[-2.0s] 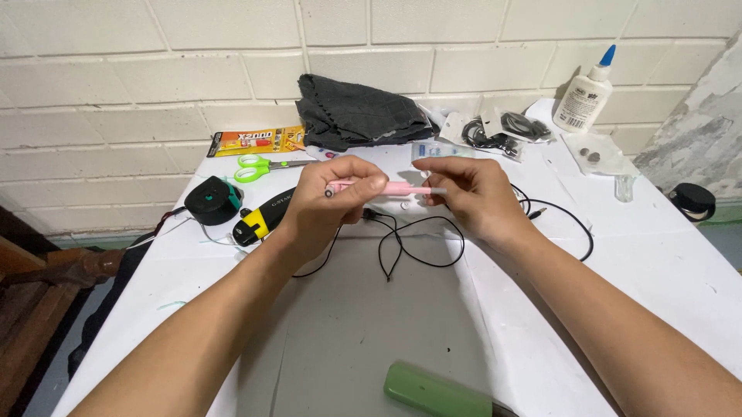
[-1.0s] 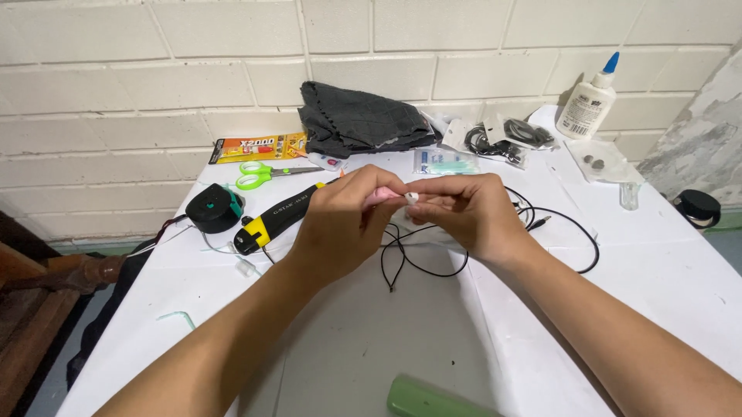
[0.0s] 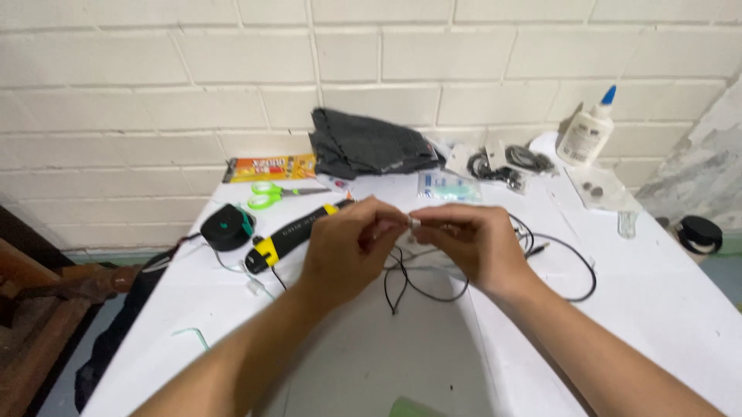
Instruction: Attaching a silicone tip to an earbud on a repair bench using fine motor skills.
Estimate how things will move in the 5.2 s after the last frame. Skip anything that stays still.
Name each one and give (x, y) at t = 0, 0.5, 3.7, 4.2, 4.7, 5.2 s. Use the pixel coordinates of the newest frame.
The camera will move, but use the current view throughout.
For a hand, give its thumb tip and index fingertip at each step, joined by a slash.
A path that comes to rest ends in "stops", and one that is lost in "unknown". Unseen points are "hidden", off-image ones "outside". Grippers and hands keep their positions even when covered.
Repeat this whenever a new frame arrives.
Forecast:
pink craft knife: (378, 228) (385, 230) (425, 207) (416, 213) stops
white earbud: (414, 224) (418, 228) (416, 236) (433, 221) (449, 208) (465, 194)
right hand: (412, 237)/(408, 216) (415, 234)/(414, 218) (451, 216)/(446, 204) (406, 244)/(401, 244) (470, 186)/(466, 179) (468, 199)/(464, 193)

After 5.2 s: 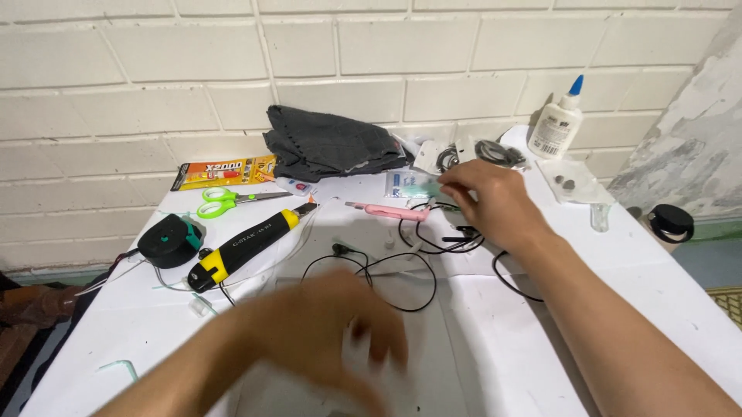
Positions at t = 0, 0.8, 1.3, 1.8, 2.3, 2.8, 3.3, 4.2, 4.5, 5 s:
pink craft knife: (392, 211) (401, 211) (399, 219) (392, 215) (383, 209) (380, 208) (381, 204) (376, 200) (371, 203) (380, 204)
white earbud: (441, 185) (432, 185) (427, 185) (426, 185) (425, 187) (405, 203) (398, 198) (396, 197) (396, 200) (403, 201)
left hand: (383, 412)/(401, 377) (401, 209)/(395, 204) (408, 223)/(401, 204) (405, 234)/(401, 228) (392, 205)/(392, 198) (385, 205)/(389, 204) (384, 199)/(384, 203) (381, 193)/(383, 198) (385, 193)/(388, 200) (389, 198)/(391, 201)
right hand: (443, 190)/(439, 183) (426, 219)/(400, 194) (440, 188)/(433, 182) (435, 190)/(431, 187) (433, 189)/(429, 185) (416, 205)/(410, 198) (407, 205)/(401, 200) (407, 202)/(400, 198) (407, 205)/(397, 198) (404, 216)/(403, 194)

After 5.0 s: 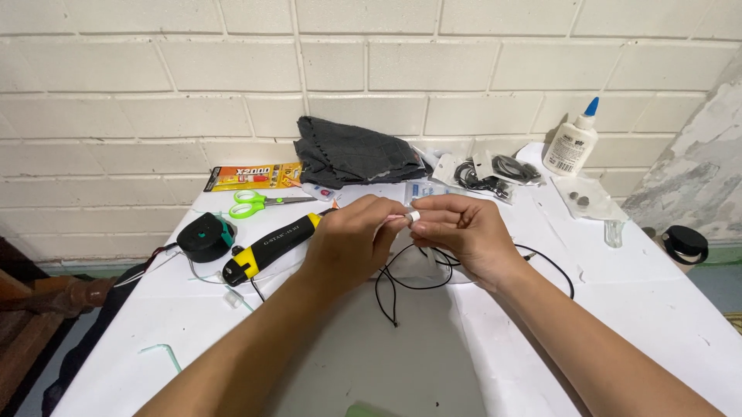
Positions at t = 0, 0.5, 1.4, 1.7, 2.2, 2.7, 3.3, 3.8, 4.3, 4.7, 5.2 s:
white earbud: (414, 215) (413, 219) (413, 218) (413, 216) (415, 217) (423, 208) (416, 213) (419, 210) stops
left hand: (403, 212)/(405, 215) (403, 214)/(402, 234) (400, 210)/(392, 234) (392, 205)/(388, 234) (397, 211)/(387, 230) (393, 206)/(389, 223) (403, 214)/(398, 217) (403, 213)/(401, 213) (394, 204)/(387, 206) (398, 210)/(393, 216) (390, 204)/(385, 209)
right hand: (415, 230)/(415, 208) (414, 230)/(411, 211) (416, 225)/(412, 214) (420, 224)/(419, 208) (418, 225)/(415, 209) (429, 215)/(427, 202) (419, 222)/(419, 207) (422, 222)/(425, 207) (426, 216)/(431, 203) stops

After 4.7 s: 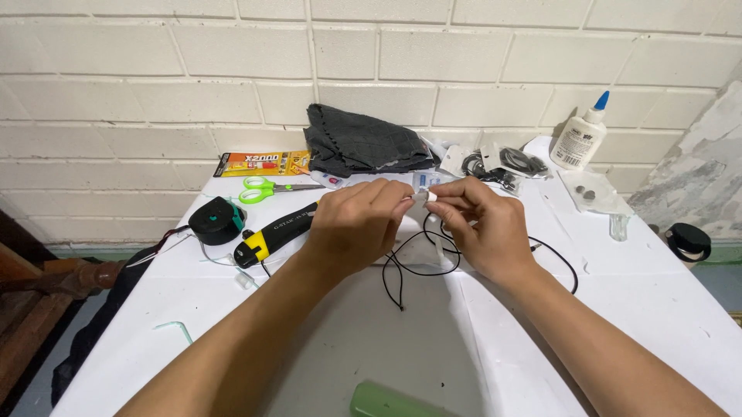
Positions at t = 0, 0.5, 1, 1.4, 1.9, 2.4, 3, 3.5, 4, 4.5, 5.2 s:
left hand: (410, 197)/(404, 202) (402, 191)/(396, 196) (405, 191)/(404, 194) (401, 189)/(396, 193) (403, 191)/(402, 194) (408, 202)/(407, 211) (398, 197)/(402, 207) (411, 203)/(406, 202) (414, 203)/(408, 198) (415, 210)/(411, 199) (414, 212)/(406, 206)
right hand: (433, 204)/(434, 190) (435, 205)/(439, 192) (436, 205)/(436, 192) (432, 206)/(434, 195) (431, 211)/(432, 197) (430, 213)/(424, 198) (435, 204)/(427, 192) (432, 213)/(428, 198) (434, 211)/(427, 195) (429, 213)/(418, 191) (428, 210)/(425, 194)

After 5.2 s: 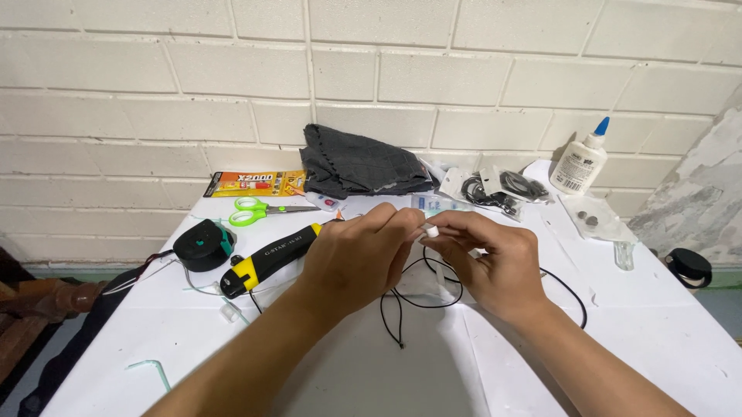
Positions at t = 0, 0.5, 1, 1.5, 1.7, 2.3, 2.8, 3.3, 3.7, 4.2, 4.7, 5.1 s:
pink craft knife: (417, 231) (411, 219) (403, 207) (407, 223) (388, 226) (394, 231) (389, 231) (397, 228) (394, 233) (397, 229) (395, 212) (407, 230)
white earbud: (431, 232) (433, 229) (442, 211) (432, 221) (438, 221) (431, 227) (431, 228) (427, 227) (434, 229) (434, 227) (434, 223) (428, 226)
left hand: (414, 240)/(406, 233) (406, 245)/(397, 240) (415, 206)/(383, 225) (419, 222)/(418, 222) (409, 217)/(422, 222) (411, 223)/(422, 228) (409, 220)/(420, 227) (413, 222)/(416, 226) (409, 220)/(413, 243) (412, 220)/(415, 240) (402, 209)/(399, 219) (414, 227)/(408, 237)
right hand: (430, 238)/(427, 222) (432, 236)/(419, 218) (444, 222)/(441, 200) (431, 229)/(424, 202) (444, 229)/(433, 205) (439, 233)/(426, 217) (440, 231)/(425, 217) (434, 228)/(423, 216) (441, 233)/(428, 219) (440, 234)/(429, 218) (436, 229)/(433, 213) (428, 234)/(423, 218)

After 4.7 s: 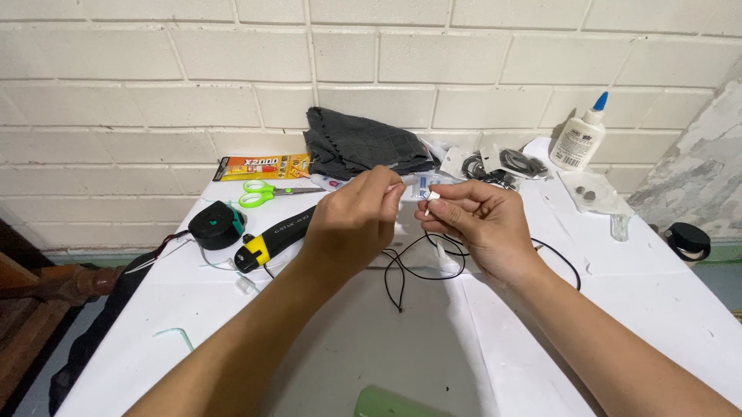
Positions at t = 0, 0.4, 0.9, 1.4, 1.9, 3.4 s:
pink craft knife: (394, 188) (406, 204) (405, 203) (409, 202) (397, 193) (389, 203)
left hand: (400, 184)/(398, 194) (412, 200)/(407, 211) (411, 201)/(410, 206) (414, 200)/(410, 208) (402, 191)/(395, 198) (400, 200)/(397, 209)

